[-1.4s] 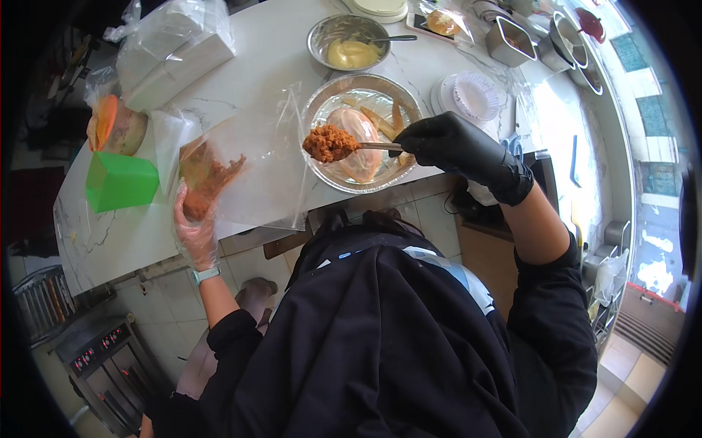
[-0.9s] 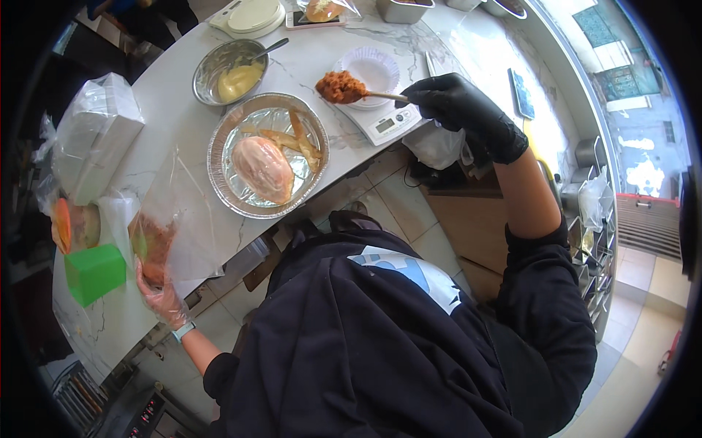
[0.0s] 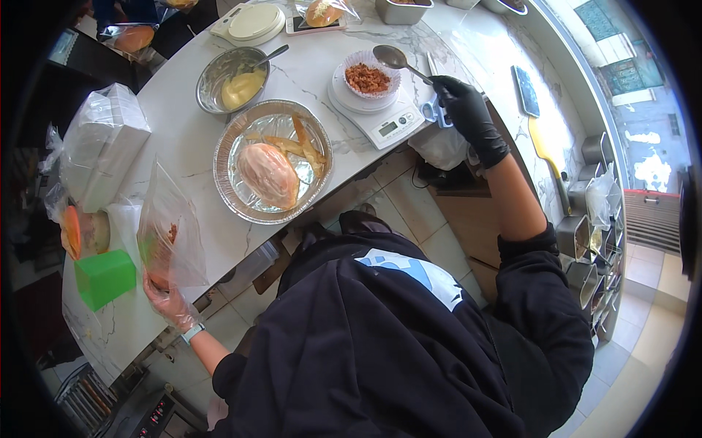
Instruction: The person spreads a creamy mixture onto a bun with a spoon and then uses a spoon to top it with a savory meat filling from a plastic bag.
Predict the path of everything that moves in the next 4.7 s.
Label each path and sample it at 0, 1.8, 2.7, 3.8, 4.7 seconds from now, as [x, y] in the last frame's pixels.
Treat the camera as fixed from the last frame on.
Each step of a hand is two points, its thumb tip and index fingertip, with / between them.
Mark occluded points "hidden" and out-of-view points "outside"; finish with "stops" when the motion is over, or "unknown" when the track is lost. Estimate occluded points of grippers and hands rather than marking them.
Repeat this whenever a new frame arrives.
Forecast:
metal spoon: [408, 67] [388, 56] [403, 59] [395, 73] [403, 70]
right hand: [436, 85]/[430, 79] [440, 70]/[425, 63] [422, 61]/[427, 58] [421, 62]/[421, 65] [429, 60]/[429, 63]

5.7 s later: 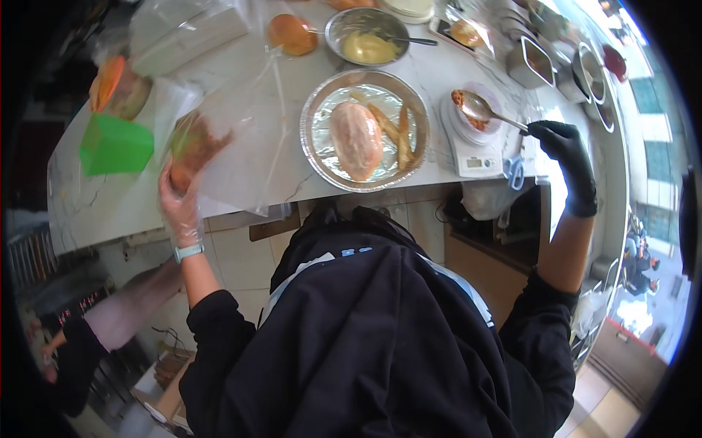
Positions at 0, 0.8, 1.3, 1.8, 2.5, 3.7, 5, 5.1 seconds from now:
metal spoon: [496, 116] [301, 130] [356, 146] [510, 121] [513, 121] [296, 152] [228, 217] [228, 217]
clear plastic bag of meat filling: [206, 148] [204, 148] [210, 145] [210, 148] [207, 149] [205, 145] [191, 160] [191, 160]
left hand: [196, 175]/[170, 159] [195, 176]/[170, 161] [192, 176]/[169, 161] [192, 177]/[169, 161] [193, 176]/[169, 162] [191, 177]/[168, 162] [294, 124]/[316, 133] [299, 118]/[323, 130]
right hand: [533, 126]/[524, 126] [341, 153]/[332, 137] [387, 161]/[379, 148] [521, 130]/[523, 128] [540, 136]/[531, 133] [318, 169]/[317, 168] [390, 146]/[385, 133] [389, 145]/[382, 133]

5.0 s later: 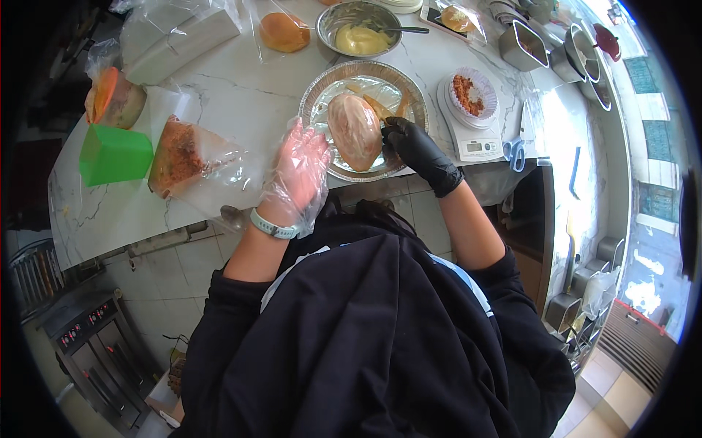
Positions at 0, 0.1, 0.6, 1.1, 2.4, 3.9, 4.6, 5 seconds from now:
oval cream-coated bun: [354, 131] [355, 131] [353, 130] [346, 119] [295, 117] [315, 123] [326, 115] [316, 113]
bread crust strips: [389, 107] [389, 107] [389, 107] [389, 107] [374, 94] [394, 95] stops
left hand: [294, 116]/[317, 125] [299, 110]/[324, 121] [307, 105]/[346, 118] [316, 100]/[347, 96] [263, 126]/[284, 100] [286, 127]/[308, 109] [298, 116]/[324, 99] [284, 115]/[310, 93]
right hand: [391, 135]/[386, 122] [390, 134]/[383, 122] [387, 128]/[373, 123] [391, 122]/[378, 108] [377, 110]/[379, 102] [494, 162]/[485, 150] [453, 103]/[450, 83] [460, 99]/[455, 86]

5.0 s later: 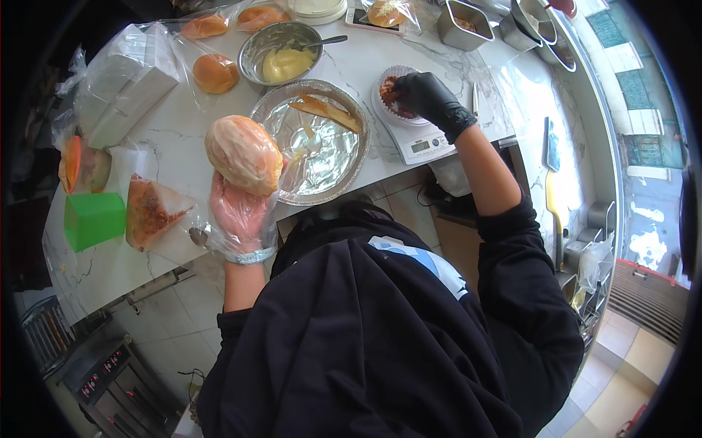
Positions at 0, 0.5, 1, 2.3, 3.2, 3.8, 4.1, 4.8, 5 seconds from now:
oval cream-coated bun: [245, 155] hidden hidden hidden [252, 154] [267, 145] [284, 137] [294, 130] [289, 131]
portion of reddish meat filling: [393, 95] [397, 99] [398, 98] [398, 105] [400, 103] [399, 104] [407, 102] [290, 134] [287, 140]
right hand: [401, 97]/[393, 85] [396, 94]/[394, 83] [403, 92]/[401, 81] [401, 100]/[397, 93] [412, 103]/[403, 94] [406, 98]/[401, 92] [422, 88]/[415, 82] [296, 121]/[283, 118] [290, 124]/[281, 122]

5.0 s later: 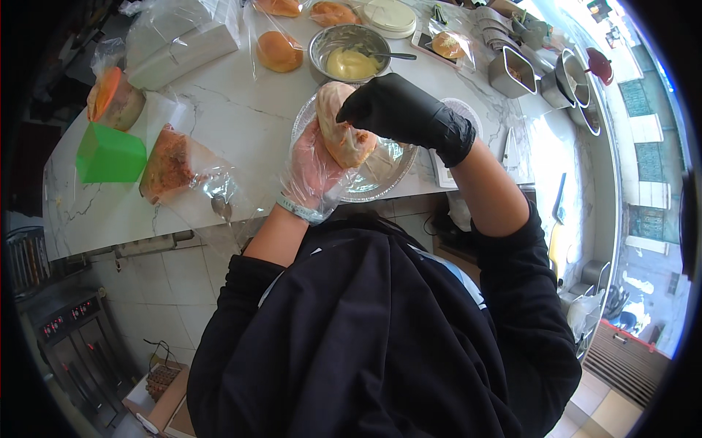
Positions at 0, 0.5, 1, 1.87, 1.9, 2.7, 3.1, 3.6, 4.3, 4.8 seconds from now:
portion of reddish meat filling: [353, 131] [350, 127] [344, 124] [348, 125] [349, 124] [343, 123] [346, 122] [349, 124] [338, 123] [341, 117]
right hand: [355, 118]/[346, 114] [357, 105]/[352, 102] [351, 89]/[342, 84] [364, 91]/[343, 83] [366, 93]/[342, 86] [386, 127]/[345, 105] [391, 130]/[349, 109] [397, 134]/[357, 106] [447, 127]/[445, 117] [474, 119]/[468, 110]

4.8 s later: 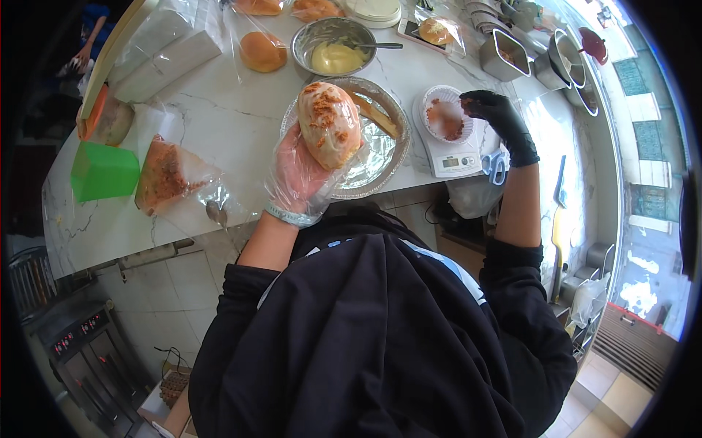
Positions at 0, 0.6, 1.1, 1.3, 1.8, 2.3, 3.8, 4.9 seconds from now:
oval cream-coated bun: [329, 125] [343, 121] [333, 121] [330, 119] [336, 123] [340, 127] [335, 129] [332, 123]
portion of reddish meat filling: [328, 114] [340, 110] [336, 115] [333, 113] [341, 117] [345, 121] [340, 126] [337, 111]
left hand: [302, 116]/[331, 101] [317, 110]/[346, 96] [304, 111]/[333, 93] [301, 111]/[331, 94] [305, 112]/[334, 95] [309, 115]/[339, 100] [306, 119]/[335, 102] [302, 116]/[333, 100]
right hand: [467, 106]/[460, 97] [394, 105]/[385, 101] [353, 99]/[344, 95] [359, 97]/[343, 95] [352, 73]/[339, 73] [348, 71]/[332, 67] [399, 127]/[342, 103] [380, 153]/[341, 128]

